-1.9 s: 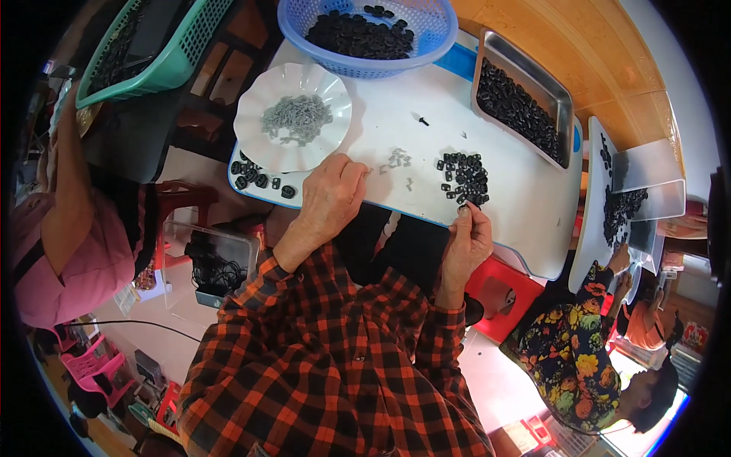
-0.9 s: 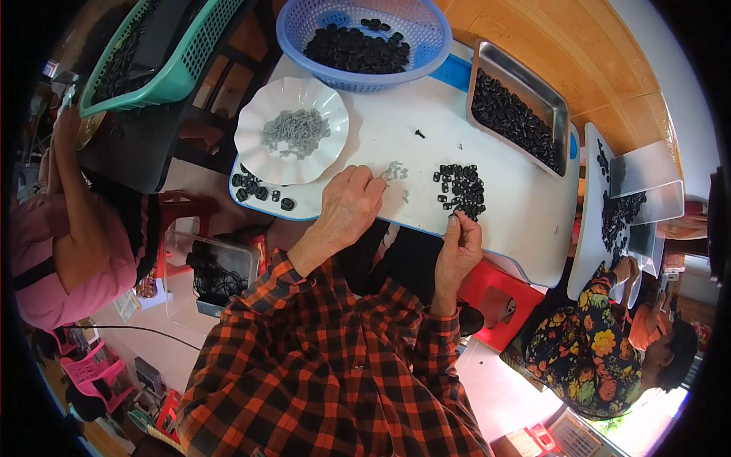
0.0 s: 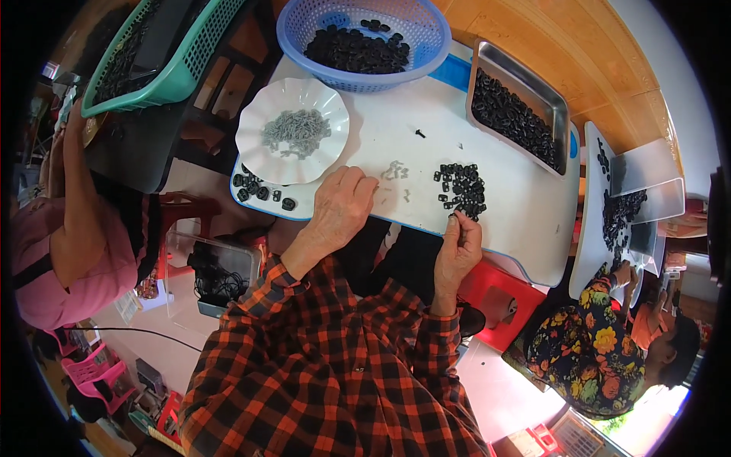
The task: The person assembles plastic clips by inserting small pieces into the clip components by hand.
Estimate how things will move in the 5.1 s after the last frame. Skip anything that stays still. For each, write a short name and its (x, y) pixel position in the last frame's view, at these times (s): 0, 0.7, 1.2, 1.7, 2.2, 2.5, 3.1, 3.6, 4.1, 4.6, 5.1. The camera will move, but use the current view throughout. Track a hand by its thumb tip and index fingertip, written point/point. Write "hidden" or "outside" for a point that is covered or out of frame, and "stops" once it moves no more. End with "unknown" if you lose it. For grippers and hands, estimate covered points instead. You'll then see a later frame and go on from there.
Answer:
small black plastic clip piece: (453, 214) (452, 214) (414, 228) (423, 233) (420, 232) (419, 231) (420, 228) (406, 231) stops
left hand: (367, 190)/(373, 184) (374, 211)/(382, 202) (406, 242)/(404, 236) (416, 255)/(418, 248) (412, 245)/(414, 244) (409, 237)/(415, 241) (411, 242)/(414, 239) (390, 219)/(401, 230) (389, 217)/(398, 232) (390, 219)/(401, 230) (398, 226)/(401, 230)
right hand: (455, 219)/(457, 215) (454, 221)/(456, 217) (418, 234)/(421, 228) (427, 239)/(427, 233) (428, 238)/(426, 231) (425, 237)/(423, 231) (427, 232)/(426, 224) (410, 239)/(414, 226) stops

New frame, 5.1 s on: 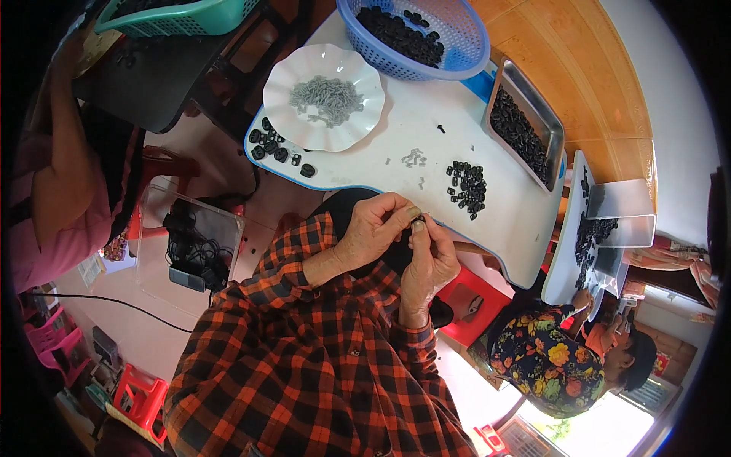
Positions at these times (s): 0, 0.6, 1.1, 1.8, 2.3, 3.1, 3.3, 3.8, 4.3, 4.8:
small black plastic clip piece: (419, 219) (422, 221) (422, 220) (434, 226) (456, 239) (459, 240) (457, 238) (454, 236) stops
rounded black plastic clip housing: hidden hidden hidden hidden hidden (475, 207) (468, 212) (455, 221) (448, 224) (446, 227)
left hand: (414, 211)/(414, 215) (416, 214)/(418, 217) (417, 215)/(416, 218) (431, 220)/(426, 219) (473, 216)/(474, 205) (472, 219)/(476, 202) (465, 222)/(467, 206) (449, 227)/(461, 213) (441, 232)/(453, 217) (441, 235)/(454, 219)
right hand: (421, 226)/(424, 216) (424, 230)/(428, 220) (423, 230)/(428, 219) (436, 235)/(437, 229) (458, 244)/(459, 240) (461, 246)/(463, 242) (459, 244)/(461, 239) (457, 245)/(459, 237) stops

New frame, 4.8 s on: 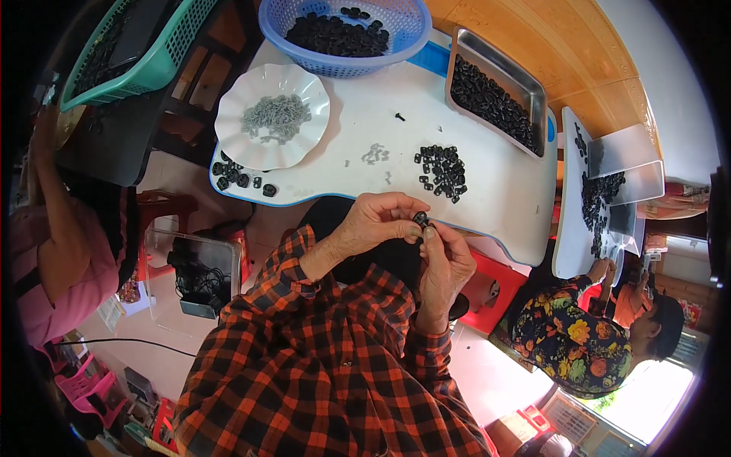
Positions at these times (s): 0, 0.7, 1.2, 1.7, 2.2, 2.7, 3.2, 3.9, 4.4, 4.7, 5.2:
rounded black plastic clip housing: (420, 218) (419, 222) (418, 225) (416, 225) (414, 230) (411, 232) (411, 227) stops
left hand: (416, 228)/(427, 208) (416, 235)/(425, 216) (418, 238)/(423, 219) (413, 239)/(420, 219) (409, 241)/(415, 223) (407, 244)/(414, 226) (408, 239)/(414, 221) (405, 240)/(412, 222) stops
right hand: (431, 231)/(433, 223) (428, 231)/(428, 223) (428, 232)/(427, 224) (423, 233)/(423, 226) (420, 235)/(420, 231) (418, 236)/(417, 234) unknown

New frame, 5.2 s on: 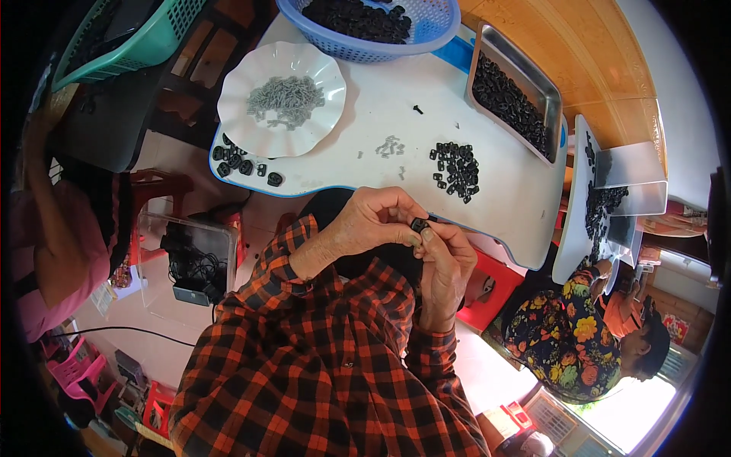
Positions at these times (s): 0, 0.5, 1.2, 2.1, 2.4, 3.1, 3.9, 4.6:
rounded black plastic clip housing: (419, 225) (416, 227) (413, 232) (416, 226) (417, 222) (415, 230) (412, 240) (410, 231)
left hand: (417, 239)/(421, 219) (411, 238)/(418, 219) (411, 245)/(418, 227) (414, 240)/(418, 219) (417, 240)/(419, 217) (412, 241)/(420, 221) (408, 250)/(415, 236) (406, 244)/(412, 223)
right hand: (429, 232)/(426, 226) (425, 235)/(424, 226) (416, 239)/(421, 234) (424, 235)/(428, 222) (425, 234)/(428, 221) (420, 237)/(423, 232) (416, 247)/(418, 243) (421, 237)/(415, 234)

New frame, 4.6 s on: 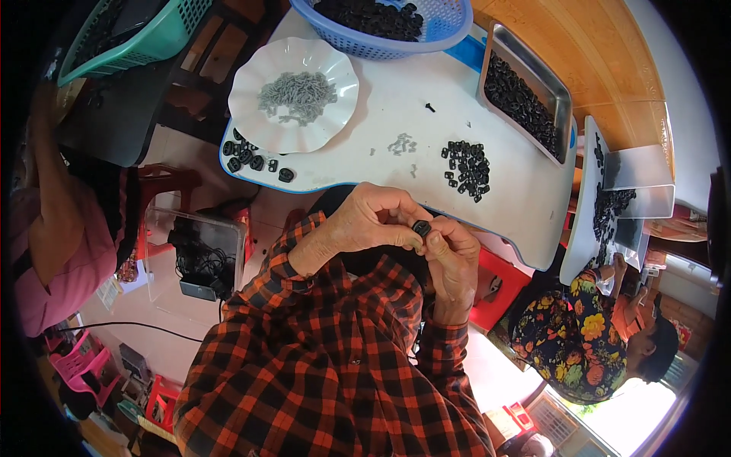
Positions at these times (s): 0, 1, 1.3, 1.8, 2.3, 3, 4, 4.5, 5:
rounded black plastic clip housing: (421, 228) (416, 217) (415, 200) hidden hidden hidden hidden hidden hidden
left hand: (418, 241)/(424, 221) (411, 232)/(422, 212) (411, 219)/(425, 201) (379, 35)/(376, 12) (357, 170)/(357, 162) (377, 195)/(377, 187) (386, 205)/(387, 196) stops
right hand: (433, 234)/(427, 232) (425, 221)/(422, 224) (426, 219)/(420, 222) (408, 232)/(406, 231) (400, 232)/(401, 230) (458, 201)/(462, 193) (453, 192)/(455, 180) (453, 190)/(456, 182) (449, 184)/(454, 176)

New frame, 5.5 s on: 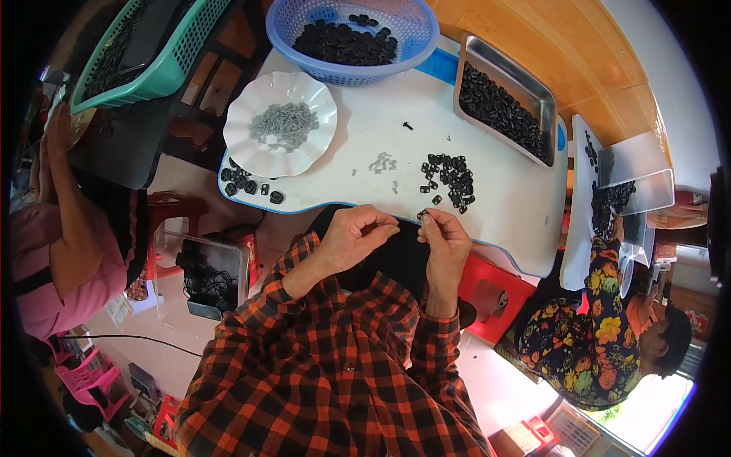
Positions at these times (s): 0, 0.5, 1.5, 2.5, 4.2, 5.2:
small black plastic clip piece: (421, 215) (410, 227) (468, 216) stops
left hand: (388, 228)/(392, 225) (405, 228)/(406, 229) (460, 191)/(463, 179) (449, 194)/(451, 187) (363, 185)/(371, 173) (362, 189)/(368, 175)
right hand: (428, 217)/(426, 212) (415, 233)/(414, 223) (471, 218)/(469, 219) stops

